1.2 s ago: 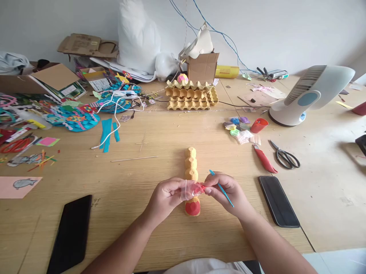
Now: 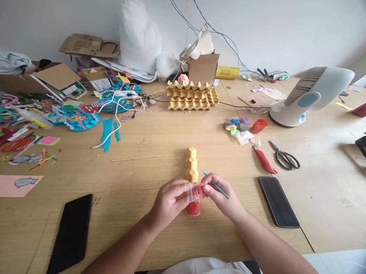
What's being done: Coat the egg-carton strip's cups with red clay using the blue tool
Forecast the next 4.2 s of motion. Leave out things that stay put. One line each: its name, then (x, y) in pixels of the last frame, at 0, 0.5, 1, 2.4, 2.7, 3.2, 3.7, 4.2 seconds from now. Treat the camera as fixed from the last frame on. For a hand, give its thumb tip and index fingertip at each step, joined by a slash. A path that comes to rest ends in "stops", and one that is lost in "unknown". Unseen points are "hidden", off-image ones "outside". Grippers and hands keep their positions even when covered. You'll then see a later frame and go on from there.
blue sculpting tool: (217, 186) (213, 187) (213, 187) (210, 191) (211, 190) (211, 193) (210, 193) (213, 189)
left hand: (195, 194)/(201, 183) (194, 193)/(201, 183) (193, 190)/(200, 182) (194, 193)/(198, 191) (194, 193)/(200, 188) (194, 198)/(199, 194) (192, 196)/(197, 193) (191, 194)/(196, 192)
right hand: (201, 188)/(203, 189) (202, 188)/(199, 189) (200, 183)/(195, 183) (195, 194)/(195, 194) (196, 193)/(197, 194) (195, 199)/(196, 196) (195, 196)/(196, 198) (197, 190)/(198, 193)

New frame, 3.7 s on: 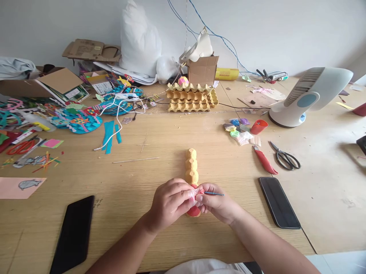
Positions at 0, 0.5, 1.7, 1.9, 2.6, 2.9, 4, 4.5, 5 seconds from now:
blue sculpting tool: (210, 193) (213, 190) (223, 177) (211, 196) (222, 185) (212, 191) (212, 195) stops
small clear bag of red clay: (195, 196) (194, 194) (218, 176) (220, 172) stops
piece of red clay: hidden hidden (189, 179) (197, 188) (204, 182) (194, 191) (195, 192) (195, 191) (196, 194)
left hand: (192, 197)/(198, 194) (191, 195)/(196, 193) (171, 169)/(191, 178) (175, 172)/(201, 188) (188, 187)/(191, 184) (194, 195)/(199, 186) (193, 194)/(200, 190) (192, 193)/(197, 189) (197, 196)/(201, 188)
right hand: (195, 197)/(196, 199) (197, 191)/(199, 194) (209, 175)/(209, 166) (196, 196)/(192, 181) (209, 179)/(202, 179) (199, 191)/(194, 189) (197, 192)/(190, 199) (195, 191)/(192, 195) (197, 189)/(198, 201)

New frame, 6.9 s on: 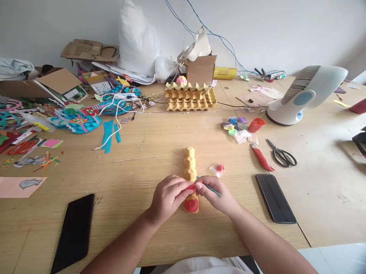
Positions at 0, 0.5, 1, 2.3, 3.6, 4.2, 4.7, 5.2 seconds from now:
blue sculpting tool: (210, 188) (209, 190) (210, 186) (207, 175) (208, 175) (209, 178) (210, 180) (210, 183)
piece of red clay: (192, 186) (192, 187) (192, 185) (192, 172) (192, 173) (192, 175) (196, 175) (193, 179)
left hand: (190, 188)/(195, 183) (190, 189)/(194, 185) (190, 188)/(195, 181) (188, 173)/(190, 172) (188, 175)/(190, 166) (188, 178)/(190, 167) (190, 179)/(191, 169) (187, 176)/(194, 180)
right hand: (196, 183)/(195, 193) (192, 187)/(193, 195) (194, 186)/(192, 189) (196, 174)/(195, 175) (201, 169)/(199, 174) (199, 173)/(194, 176) (204, 172)/(199, 175) (198, 177)/(196, 180)

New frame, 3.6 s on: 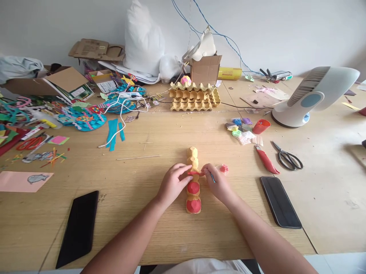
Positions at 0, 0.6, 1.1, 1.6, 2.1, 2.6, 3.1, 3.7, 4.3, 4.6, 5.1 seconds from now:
blue sculpting tool: (211, 176) (213, 179) (213, 182) (214, 184) (215, 183) (215, 184) (213, 184) stops
piece of red clay: (195, 174) (195, 176) (200, 176) (196, 180) (196, 180) (197, 180) (197, 181) stops
left hand: (190, 176)/(193, 166) (191, 178)/(194, 168) (193, 180)/(194, 170) (191, 176)/(198, 181) stops
right hand: (204, 170)/(201, 175) (202, 174)/(197, 176) (207, 173)/(202, 176) (202, 178)/(200, 181) (202, 177)/(199, 181) (203, 177)/(202, 182) (201, 179)/(200, 181) (198, 182)/(198, 184) (194, 183)/(199, 184) (198, 183)/(196, 184) (199, 180)/(200, 185)

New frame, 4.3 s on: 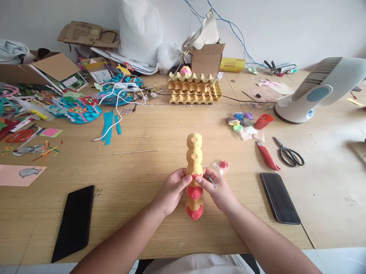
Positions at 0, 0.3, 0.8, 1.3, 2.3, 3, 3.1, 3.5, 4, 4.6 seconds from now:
left hand: (194, 175)/(197, 174) (194, 176)/(194, 175) (191, 176)/(196, 175) (187, 170)/(196, 174) (195, 178)/(194, 177) (192, 177)/(192, 176) (191, 176)/(193, 175) (195, 181)/(192, 176) (195, 184)/(193, 176) (192, 178)/(196, 179)
right hand: (193, 179)/(198, 179) (197, 179)/(195, 180) (199, 175)/(200, 181) (199, 174)/(199, 179) (195, 178)/(200, 182) (201, 174)/(198, 179) (201, 173)/(199, 180) (196, 177)/(199, 182) (196, 179)/(201, 183) (196, 183)/(201, 182)

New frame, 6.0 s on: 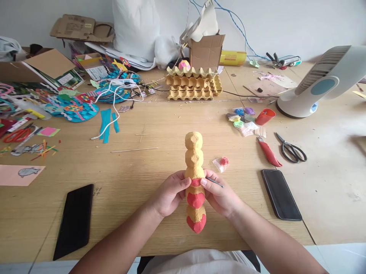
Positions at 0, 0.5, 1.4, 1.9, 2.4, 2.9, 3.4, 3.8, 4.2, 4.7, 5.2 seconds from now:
piece of red clay: (196, 182) (195, 180) (195, 174) (196, 176) (197, 179) (196, 175) (195, 175) (195, 176) (195, 175) (196, 176) (195, 182)
left hand: (190, 179)/(196, 181) (188, 175)/(194, 180) (192, 176)/(194, 176) (192, 177)/(197, 176) (191, 172)/(198, 178) (188, 169)/(199, 172) (194, 180)/(195, 177) (193, 182)/(196, 177) (191, 177)/(195, 175) (187, 173)/(194, 177) (189, 173)/(194, 183)

